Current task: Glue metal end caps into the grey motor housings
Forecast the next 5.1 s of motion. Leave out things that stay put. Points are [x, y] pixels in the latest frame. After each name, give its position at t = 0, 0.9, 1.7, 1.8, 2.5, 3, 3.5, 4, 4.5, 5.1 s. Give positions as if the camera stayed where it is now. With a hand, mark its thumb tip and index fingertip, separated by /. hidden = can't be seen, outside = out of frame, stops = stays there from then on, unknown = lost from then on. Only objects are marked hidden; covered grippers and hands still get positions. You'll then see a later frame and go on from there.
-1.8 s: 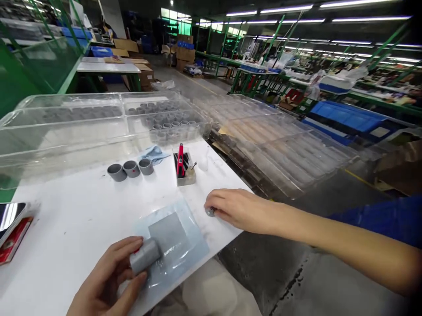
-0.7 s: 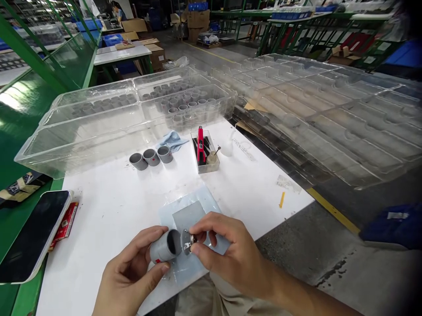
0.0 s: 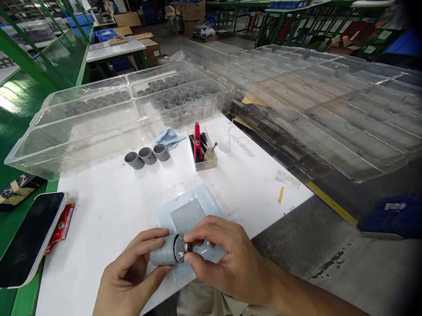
grey cylindrical motor housing: [165, 251] [165, 251] [165, 252] [165, 253] [165, 253] [165, 253] [165, 251] [170, 227] [178, 233] [174, 225]
left hand: [165, 261]/[164, 245] [167, 262]/[165, 246] [167, 264]/[164, 249] [167, 264]/[164, 248] [168, 262]/[163, 249] [167, 263]/[164, 250] [165, 264]/[167, 248] [177, 232]/[171, 214] [182, 238]/[182, 218] [181, 233]/[177, 213]
right hand: [190, 257]/[184, 244] [189, 256]/[183, 243] [188, 259]/[183, 245] [188, 260]/[184, 246] [189, 259]/[184, 245] [188, 260]/[183, 245] [186, 247]/[176, 242] [186, 227]/[181, 223] [221, 162]/[216, 152] [208, 141]/[208, 143]

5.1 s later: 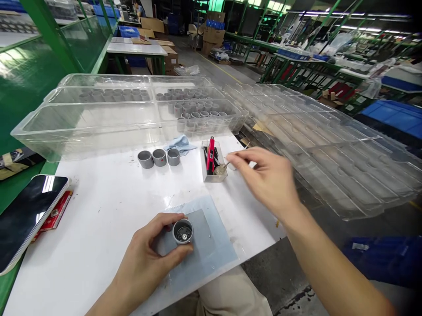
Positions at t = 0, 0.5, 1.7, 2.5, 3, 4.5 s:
grey cylindrical motor housing: [183, 233] [184, 232] [183, 251] [183, 250] [180, 239] [177, 243]
thin metal applicator rod: [226, 164] [193, 218] [237, 158] [204, 238] [249, 165] hidden
left hand: [188, 242]/[187, 220] [189, 244]/[189, 221] [189, 254]/[198, 234] [190, 253]/[200, 235] [178, 249]/[183, 225] [172, 245]/[183, 230]
right hand: [232, 158]/[231, 160] [190, 221]/[187, 220] [238, 156]/[236, 159] [199, 239]/[198, 244] [262, 163]/[258, 167] [238, 201]/[233, 201]

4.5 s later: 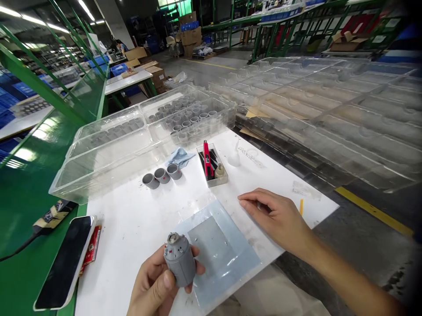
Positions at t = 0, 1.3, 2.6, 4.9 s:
grey cylindrical motor housing: [180, 262] [172, 275] [174, 258] [192, 260]
round end cap with metal hub: [175, 242] [168, 262] [172, 245] [200, 245]
white plastic glue bottle: [233, 158] [233, 158] [233, 158] [267, 200]
left hand: [173, 266]/[187, 246] [160, 267]/[185, 249] [162, 255]/[182, 243] [181, 246]/[198, 249]
right hand: [242, 201]/[239, 202] [242, 202]/[238, 203] [242, 203]/[238, 205] [241, 204]/[239, 192]

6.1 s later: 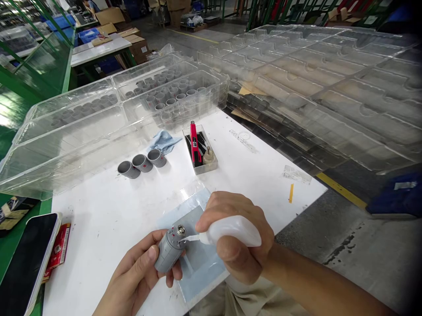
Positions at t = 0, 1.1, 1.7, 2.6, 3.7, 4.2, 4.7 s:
grey cylindrical motor housing: [169, 252] [170, 252] [170, 252] [169, 252] [169, 252] [170, 252] [159, 263]
round end cap with metal hub: [178, 234] [178, 234] [178, 234] [178, 234] [178, 235] [178, 235] [157, 243]
white plastic glue bottle: [231, 232] [232, 234] [233, 234] [239, 234] [238, 235] [289, 194] [236, 138]
left hand: [158, 241]/[177, 238] [158, 240]/[179, 239] [158, 240]/[179, 237] [158, 240]/[179, 237] [157, 241]/[177, 236] [156, 240]/[177, 239] [153, 275]/[159, 227]
right hand: [218, 246]/[200, 238] [219, 254]/[200, 238] [220, 252]/[200, 239] [228, 251]/[204, 238] [227, 258]/[203, 240] [272, 204]/[251, 177] [231, 142]/[232, 136]

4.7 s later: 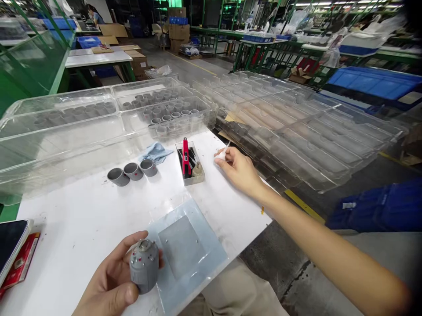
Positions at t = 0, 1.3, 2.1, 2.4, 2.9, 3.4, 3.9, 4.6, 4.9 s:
grey cylindrical motor housing: [144, 269] [159, 265] [157, 270] [157, 270] [157, 273] [156, 278] [159, 276] [164, 273] [162, 274]
round end cap with metal hub: [144, 249] [159, 248] [158, 252] [158, 252] [161, 258] [164, 262] [172, 263] [176, 271] [174, 275]
tiny metal pin: hidden hidden [193, 269] [196, 271] [196, 259] [196, 248] [196, 242] stops
left hand: [140, 278]/[145, 234] [162, 283]/[158, 237] [163, 295]/[159, 240] [164, 291]/[159, 241] [172, 304]/[162, 259] [171, 296]/[159, 260] [167, 278]/[155, 260] [158, 281]/[155, 267] [159, 277]/[154, 265]
right hand: [217, 158]/[218, 154] [198, 249]/[197, 252] [195, 269]/[197, 273] [195, 272]/[198, 276] [195, 258]/[200, 262] [196, 248]/[194, 247] [197, 239]/[192, 241] stops

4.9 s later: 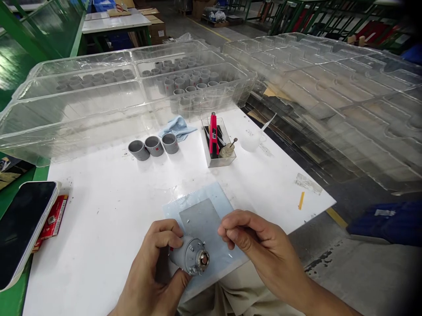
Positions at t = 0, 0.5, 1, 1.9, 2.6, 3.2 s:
grey cylindrical motor housing: [187, 255] [185, 254] [185, 253] [183, 250] [177, 247] [181, 246]
round end cap with metal hub: [199, 258] [194, 254] [192, 253] [189, 248] [180, 238] [181, 243]
tiny metal pin: [226, 231] [226, 232] [226, 232] [232, 234] [211, 251] [201, 245]
left hand: [182, 256]/[180, 246] [192, 261]/[179, 240] [190, 257]/[180, 240] [187, 257]/[176, 234] [188, 259]/[181, 232] [188, 259]/[180, 228]
right hand: [228, 226]/[222, 228] [229, 229]/[223, 229] [228, 232]/[225, 227] [231, 232]/[227, 229] [211, 254]/[212, 253] [203, 248]/[203, 248]

